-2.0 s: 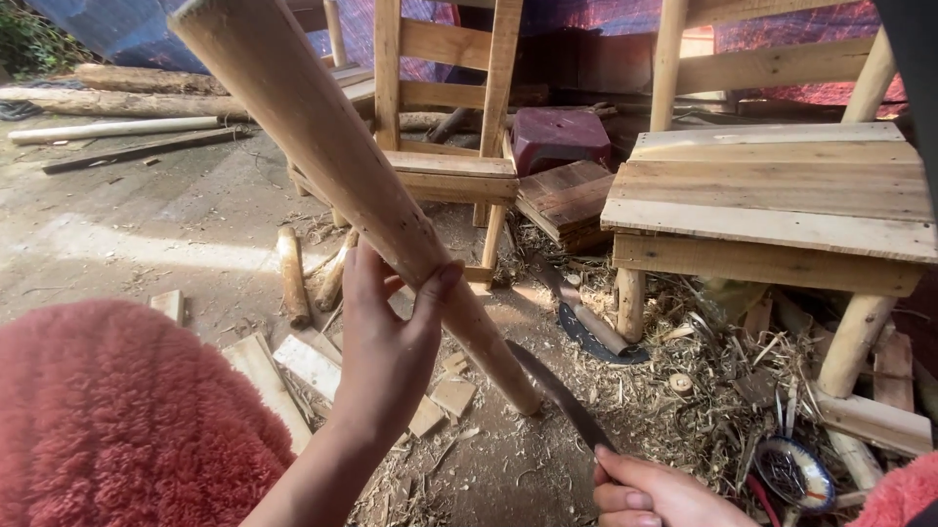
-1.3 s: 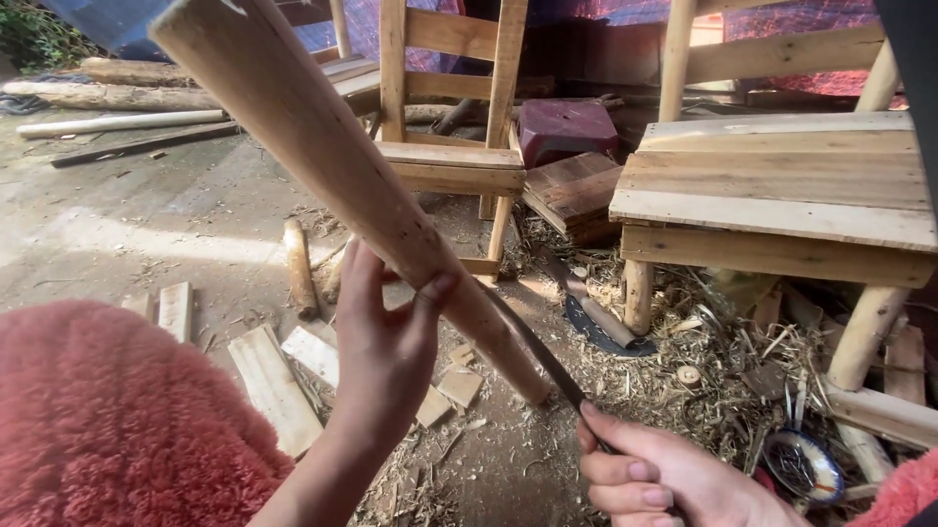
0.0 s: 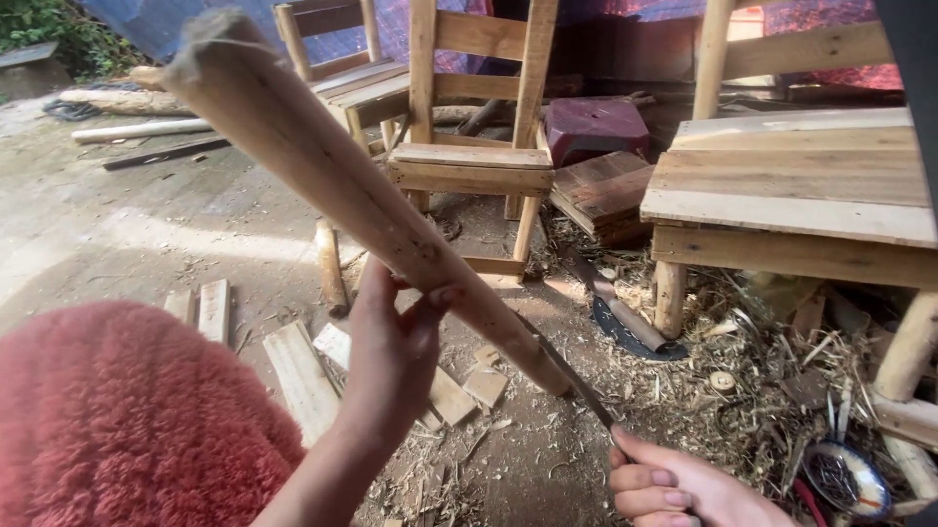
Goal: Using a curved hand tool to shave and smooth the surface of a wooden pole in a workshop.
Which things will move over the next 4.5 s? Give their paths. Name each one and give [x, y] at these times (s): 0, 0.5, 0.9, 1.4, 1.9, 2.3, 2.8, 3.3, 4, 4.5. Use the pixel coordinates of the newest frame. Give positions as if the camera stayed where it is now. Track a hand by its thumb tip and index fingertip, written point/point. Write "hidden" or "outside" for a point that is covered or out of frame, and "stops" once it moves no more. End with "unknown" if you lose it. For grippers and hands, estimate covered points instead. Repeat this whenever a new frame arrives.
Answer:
long peeled wooden pole: [393, 234] [399, 242] [410, 236] [413, 221] [372, 261] [376, 272] [350, 298] [357, 293] [371, 284] [374, 231]
curved billhook knife with wooden handle: [598, 408] [599, 414] [615, 425] [610, 424] [638, 427] [619, 411] [613, 414] [614, 414] [628, 397] [616, 369]
left hand: [454, 302]/[450, 271] [459, 303]/[448, 263] [459, 299]/[455, 268] [461, 289]/[440, 232] [457, 261]/[424, 260] [464, 269]/[434, 272] [428, 277]/[403, 284] [449, 269]/[417, 281] [452, 261]/[416, 277] [440, 208]/[417, 224]
right hand: [625, 434]/[630, 461] [621, 433]/[632, 463] [640, 443]/[638, 473] [635, 446]/[637, 473] [656, 450]/[678, 483] [634, 436]/[655, 470] [629, 439]/[661, 473] [635, 453]/[647, 475] [652, 439]/[641, 443] [617, 405]/[616, 416]

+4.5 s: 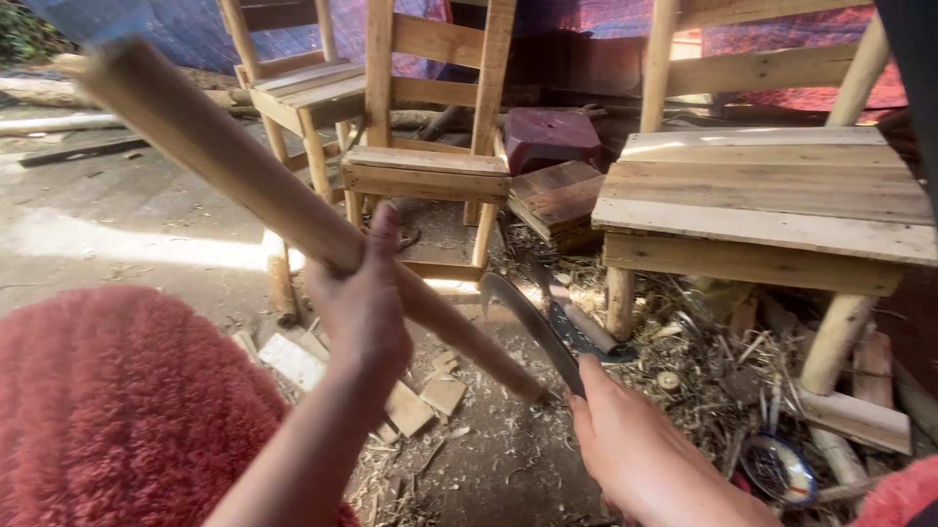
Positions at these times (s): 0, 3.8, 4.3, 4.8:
long peeled wooden pole: [319, 234] [329, 305] [338, 302] [329, 306]
curved billhook knife with wooden handle: [569, 369] [590, 420] [544, 424] [560, 421]
left hand: [390, 210]/[367, 227] [318, 247]/[305, 244] [331, 254]/[316, 246] [320, 262]/[308, 248]
right hand: [570, 405]/[569, 415] [625, 516]/[615, 460] [610, 525]/[602, 470] unknown

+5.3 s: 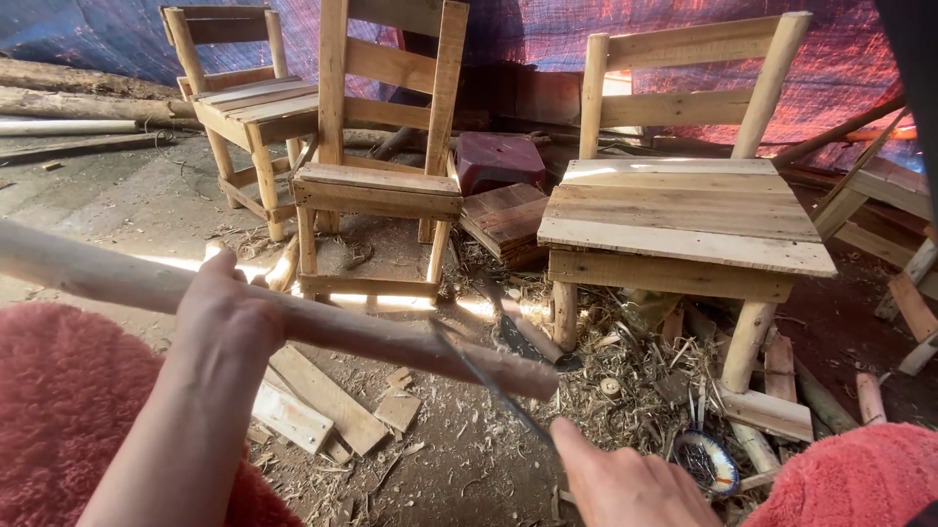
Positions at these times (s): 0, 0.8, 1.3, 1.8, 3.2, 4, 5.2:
long peeled wooden pole: [287, 319] [273, 311] [276, 306] [272, 308] [275, 306] [255, 304] [231, 237]
curved billhook knife with wooden handle: [525, 419] [536, 422] [514, 422] [544, 412] [524, 411] [560, 400] [594, 399]
left hand: [282, 287]/[273, 269] [270, 275]/[254, 259] [259, 264]/[239, 253] [250, 255]/[225, 251] [222, 234]/[197, 247] [177, 225]/[155, 251] [307, 228]/[292, 232]
right hand: [565, 510]/[555, 462] [571, 493]/[564, 452] [560, 488]/[555, 448] [581, 477]/[577, 441] [585, 456]/[587, 429] [607, 441]/[612, 420] [607, 460]/[610, 459]

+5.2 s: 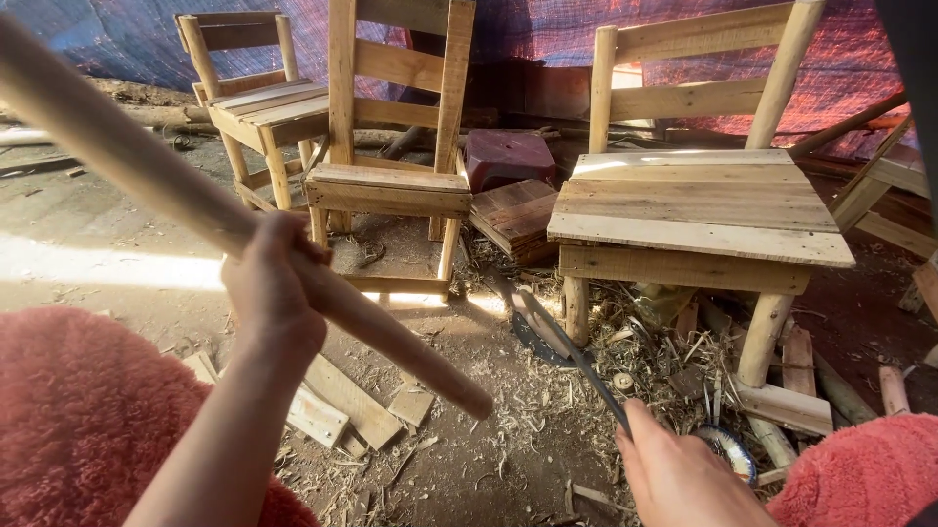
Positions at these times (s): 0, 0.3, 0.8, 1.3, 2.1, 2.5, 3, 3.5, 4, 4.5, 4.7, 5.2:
long peeled wooden pole: [242, 234] [347, 224] [363, 211] [441, 210] [458, 206] [450, 213] [466, 218] [467, 210] [445, 214] [432, 222] [424, 221] [371, 222]
curved billhook knife with wooden handle: [601, 391] [600, 395] [575, 350] [535, 231] [571, 293] [566, 237] [546, 246] [566, 265] [557, 311] [533, 333] [513, 403] [507, 428]
left hand: [315, 225]/[301, 229] [418, 248]/[401, 256] [403, 227]/[383, 230] [477, 270]/[442, 249] [494, 280]/[457, 255] [487, 276]/[449, 256] [504, 287]/[460, 259] [502, 289]/[462, 263] [473, 272]/[448, 257] [444, 255]/[437, 237] [439, 250]/[424, 230] [406, 260]/[378, 249]
right hand: [614, 451]/[617, 450] [609, 449]/[616, 442] [578, 382]/[561, 349] [527, 166]/[481, 170] [515, 221]/[500, 226] [568, 200]/[507, 193] [538, 201]/[576, 249] [532, 220]/[532, 235] [561, 292]/[543, 326] [526, 374]/[527, 368] [518, 444]/[528, 403] [509, 476]/[507, 457]

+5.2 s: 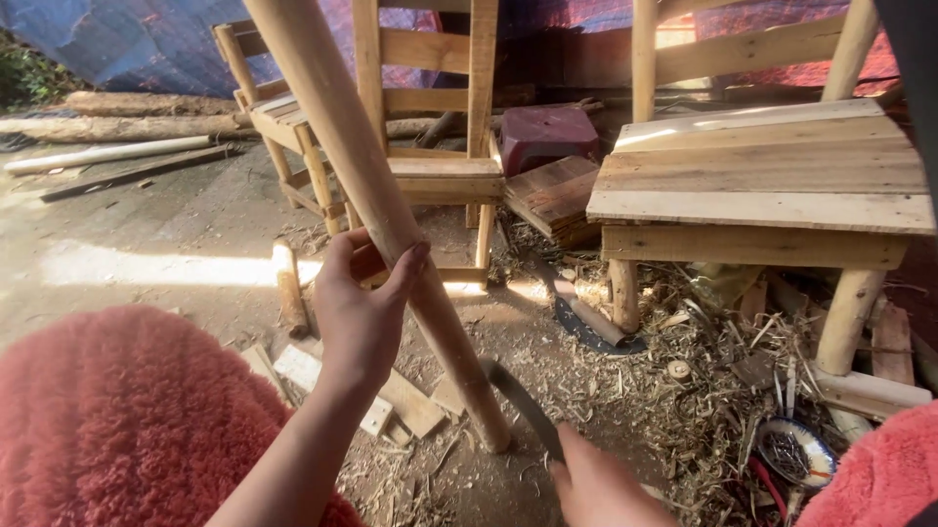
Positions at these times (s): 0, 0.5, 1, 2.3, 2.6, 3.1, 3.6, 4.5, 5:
long peeled wooden pole: [385, 217] [335, 234] [326, 234] [281, 298] [283, 294] [271, 313] [286, 296] [304, 280] [300, 285]
curved billhook knife with wooden handle: [542, 425] [501, 401] [521, 419] [539, 419] [533, 414] [540, 420] [547, 426] [571, 437] [558, 432]
left hand: [424, 255]/[395, 244] [394, 261]/[348, 262] [389, 256]/[374, 269] [390, 280]/[369, 287] [409, 288]/[394, 306] [397, 281]/[380, 297] [402, 286]/[386, 299] [425, 287]/[403, 297] [412, 285]/[393, 296]
right hand: [545, 476]/[543, 455] [511, 442]/[504, 434] [529, 456]/[525, 453] [559, 445]/[562, 468] [553, 440]/[562, 464] [555, 445]/[571, 475] [561, 448]/[592, 489] [588, 463]/[597, 482] [580, 461]/[573, 469]

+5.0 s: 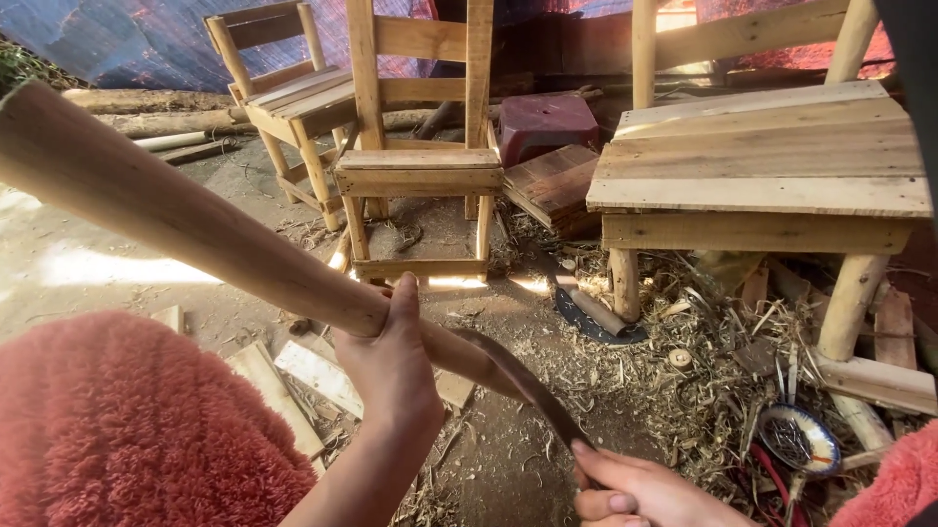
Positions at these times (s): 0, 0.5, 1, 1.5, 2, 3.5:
long peeled wooden pole: [300, 280] [309, 274] [328, 254] [351, 238] [381, 218] [324, 260]
curved billhook knife with wooden handle: [563, 423] [567, 424] [577, 420] [571, 416] [586, 422] hidden
left hand: [413, 278]/[394, 290] [425, 280]/[384, 278] [454, 279]/[421, 284] [475, 288]/[444, 297] [482, 295]/[457, 278] [436, 273]/[412, 285]
right hand: [584, 451]/[578, 460] [587, 451]/[596, 479] [593, 445]/[638, 489] [588, 442]/[632, 487] [604, 449]/[612, 478] unknown

